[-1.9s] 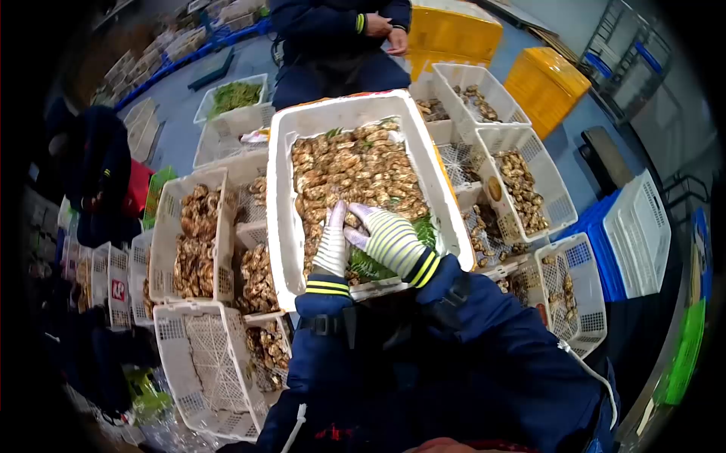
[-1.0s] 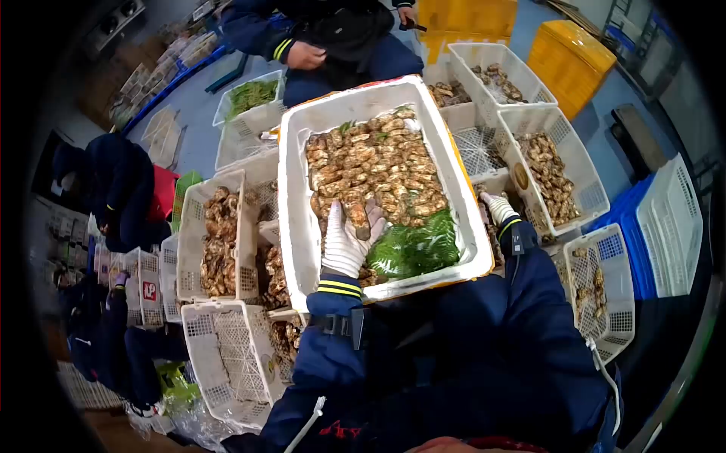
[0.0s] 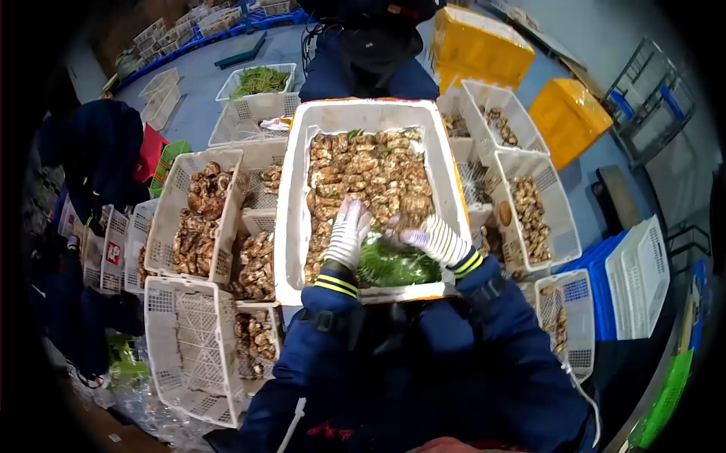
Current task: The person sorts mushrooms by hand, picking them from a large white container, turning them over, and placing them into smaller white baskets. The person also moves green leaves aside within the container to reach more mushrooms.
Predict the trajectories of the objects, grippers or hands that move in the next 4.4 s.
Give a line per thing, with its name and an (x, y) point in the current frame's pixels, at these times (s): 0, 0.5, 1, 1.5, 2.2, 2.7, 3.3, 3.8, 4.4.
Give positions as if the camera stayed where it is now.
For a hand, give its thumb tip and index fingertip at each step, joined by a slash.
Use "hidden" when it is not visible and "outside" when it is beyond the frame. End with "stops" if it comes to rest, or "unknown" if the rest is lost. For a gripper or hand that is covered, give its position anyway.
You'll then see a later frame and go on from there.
thick brown-capped mushroom: (415, 211) (513, 282) hidden hidden hidden hidden hidden hidden hidden
short brown and white mushroom: hidden hidden hidden hidden hidden hidden (345, 234) (359, 239) (366, 226)
left hand: (354, 203)/(350, 197) (302, 206)/(300, 204) (256, 208)/(262, 197) (257, 213)/(263, 207) (276, 203)/(282, 199) (278, 201)/(282, 195) (281, 202)/(283, 195) stops
right hand: (397, 238)/(401, 237) (499, 282)/(504, 288) (488, 210)/(491, 199) (334, 265)/(336, 247) (347, 281)/(334, 266) (349, 274)/(334, 261) (348, 230)/(340, 223) (351, 219)/(337, 224) (363, 200)/(343, 212)

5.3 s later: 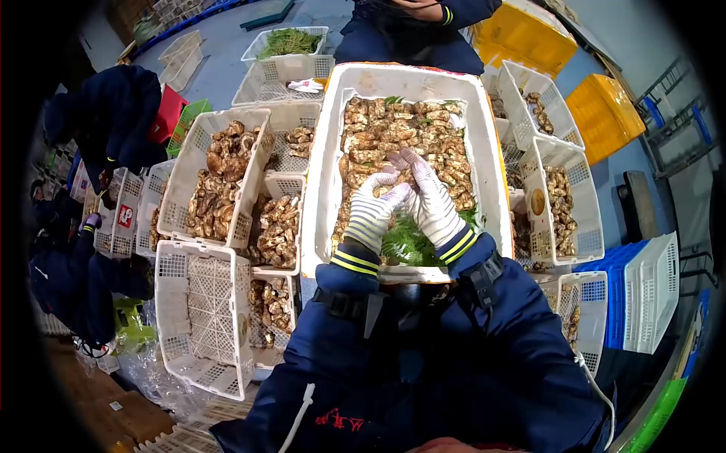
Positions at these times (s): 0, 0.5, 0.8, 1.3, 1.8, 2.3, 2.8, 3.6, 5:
long pale mottled mushroom: (385, 189) (405, 181) (376, 190) (334, 203) (343, 200) (348, 199) (352, 198) (349, 202) hidden
short brown and white mushroom: (405, 177) (451, 175) hidden hidden hidden hidden hidden hidden hidden
green fern leaves: (406, 243) (406, 243) (406, 243) (406, 243) (406, 243) (400, 223) (392, 230) (401, 238) (391, 239)
left hand: (404, 187)/(397, 177) (421, 191)/(398, 160) (393, 179)/(380, 167) (310, 174)/(309, 169) (320, 171)/(324, 164) (330, 169)/(330, 162) (334, 166)/(338, 162) (329, 168)/(325, 162) (367, 177)/(357, 161)
right hand: (421, 164)/(402, 151) (466, 168)/(449, 169) (549, 183)/(525, 171) (369, 240)/(360, 228) (369, 254)/(356, 239) (378, 259)/(384, 254) (394, 265)/(403, 258) (393, 242)/(399, 237) (396, 218)/(397, 177)

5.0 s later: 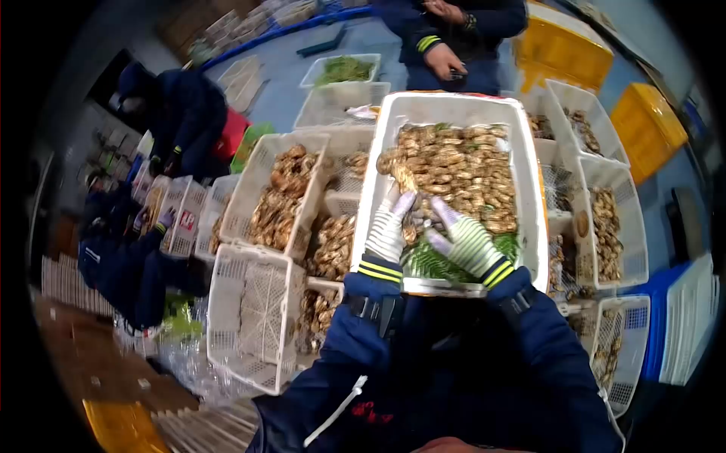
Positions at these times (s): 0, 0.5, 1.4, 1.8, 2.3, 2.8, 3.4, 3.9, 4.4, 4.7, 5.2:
long pale mottled mushroom: hidden hidden (362, 224) (331, 223) (336, 223) (320, 225) (299, 231) (320, 221) (334, 219) (334, 219) (347, 217)
brown-capped mushroom with pale stem: (398, 171) (324, 257) hidden hidden hidden hidden hidden hidden hidden hidden hidden
small slender mushroom: hidden hidden hidden hidden (394, 258) (399, 215) hidden hidden hidden hidden hidden
left hand: (407, 198)/(401, 183) (332, 260)/(335, 260) (340, 197)/(350, 194) (311, 203)/(317, 197) (313, 201)/(319, 192) (295, 209)/(301, 196) (270, 214)/(277, 200) (292, 206)/(300, 193) (307, 201)/(317, 189) (308, 201)/(317, 190) (322, 197)/(330, 187)
right hand: (431, 234)/(434, 197) (434, 238)/(432, 225) (434, 255)/(433, 243) (399, 256)/(390, 252) (408, 254)/(401, 245) (404, 218)/(399, 223) (381, 224)/(378, 214) (390, 258)/(379, 253) (383, 250)/(387, 253) (385, 264)/(382, 263) (387, 267)/(381, 267)

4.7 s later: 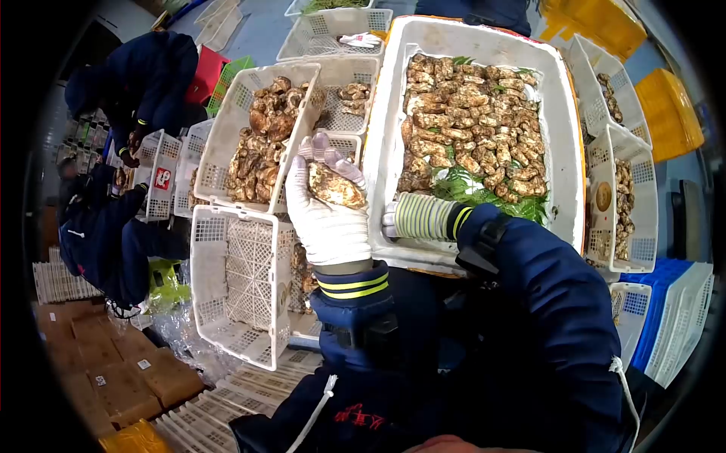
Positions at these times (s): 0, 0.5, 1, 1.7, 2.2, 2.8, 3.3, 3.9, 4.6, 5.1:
long pale mottled mushroom: (336, 187) (356, 185) (361, 185) (357, 183) (359, 181) (434, 198) (446, 195) hidden hidden (478, 175)
plump brown mushroom: hidden hidden hidden hidden hidden (472, 149) (466, 165) (490, 176) (485, 176) (519, 135)
left hand: (294, 162)/(308, 142) (317, 155)/(329, 138) (322, 153)/(335, 137) (324, 153)/(333, 139) (319, 153)/(335, 135) (391, 157)/(421, 125) (383, 158)/(431, 122) (431, 160)/(474, 134) (419, 160)/(469, 136) (424, 158)/(479, 136)
right hand: (396, 230)/(391, 228) (398, 231)/(390, 231) (399, 231)/(390, 230) (415, 221)/(398, 206) (423, 247)/(404, 243) (484, 182)/(495, 152) (502, 193)/(510, 147) (479, 198)/(509, 144) (475, 199)/(508, 141) (549, 150)/(534, 131)

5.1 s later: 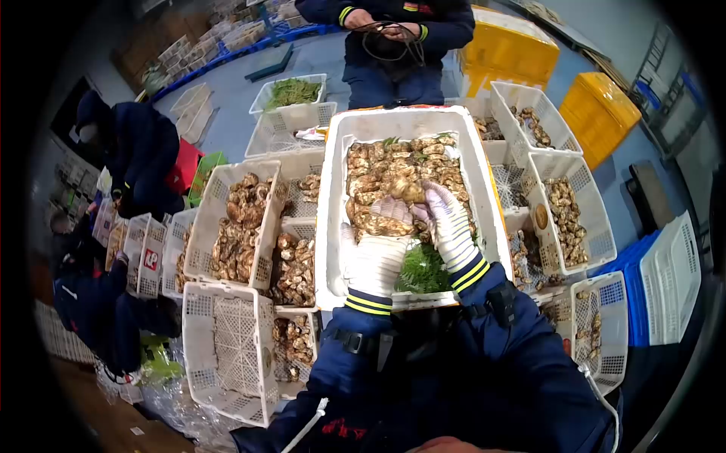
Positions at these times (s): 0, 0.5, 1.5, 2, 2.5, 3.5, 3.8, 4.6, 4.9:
long pale mottled mushroom: (382, 224) (389, 226) (383, 234) (400, 234) (416, 234) (557, 280) hidden hidden hidden
plump brown mushroom: (408, 190) (415, 186) (390, 213) (501, 251) (569, 276) hidden hidden hidden hidden
left hand: (344, 220)/(378, 199) (347, 220)/(385, 198) (346, 219)/(372, 198) (357, 218)/(378, 200) (404, 223)/(409, 215) (519, 284)/(507, 255) (480, 266)/(464, 244) (448, 259)/(444, 247) (448, 257)/(438, 260)
right hand: (430, 193)/(422, 184) (437, 190)/(430, 181) (409, 211)/(404, 202) (398, 239)/(394, 211) (577, 277)/(574, 269) (560, 291)/(544, 292) (581, 246)/(574, 244) (520, 271)/(517, 261) (523, 273)/(521, 262)

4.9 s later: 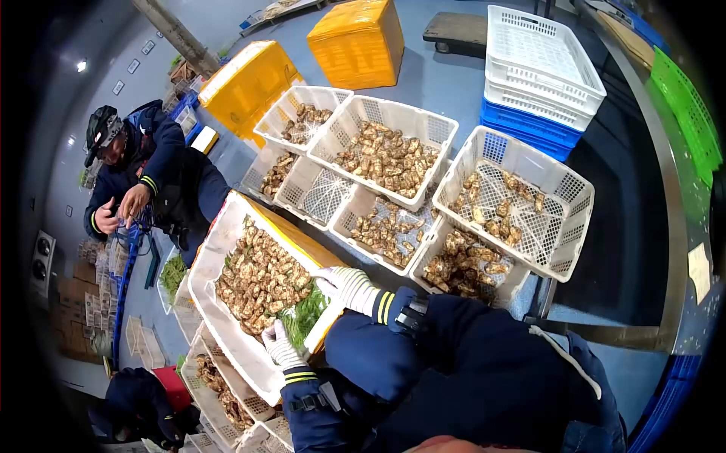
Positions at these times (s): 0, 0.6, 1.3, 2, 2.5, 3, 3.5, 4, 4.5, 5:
left hand: (275, 322)/(276, 327) (300, 321)/(303, 335) (301, 316)/(305, 331) (300, 319)/(305, 334) (299, 321)/(303, 336) (298, 317)/(303, 332) (279, 320)/(287, 338) (213, 380)/(217, 375) (210, 392)/(209, 386) (209, 379)/(210, 373)
right hand: (320, 282)/(315, 274) (349, 254)/(337, 254) (351, 254)/(340, 256) (371, 266)/(365, 265) (373, 267)/(367, 266) (382, 272)/(375, 270) (379, 285)/(373, 280) (288, 272)/(286, 261) (260, 312)/(262, 309) (262, 314)/(261, 311)

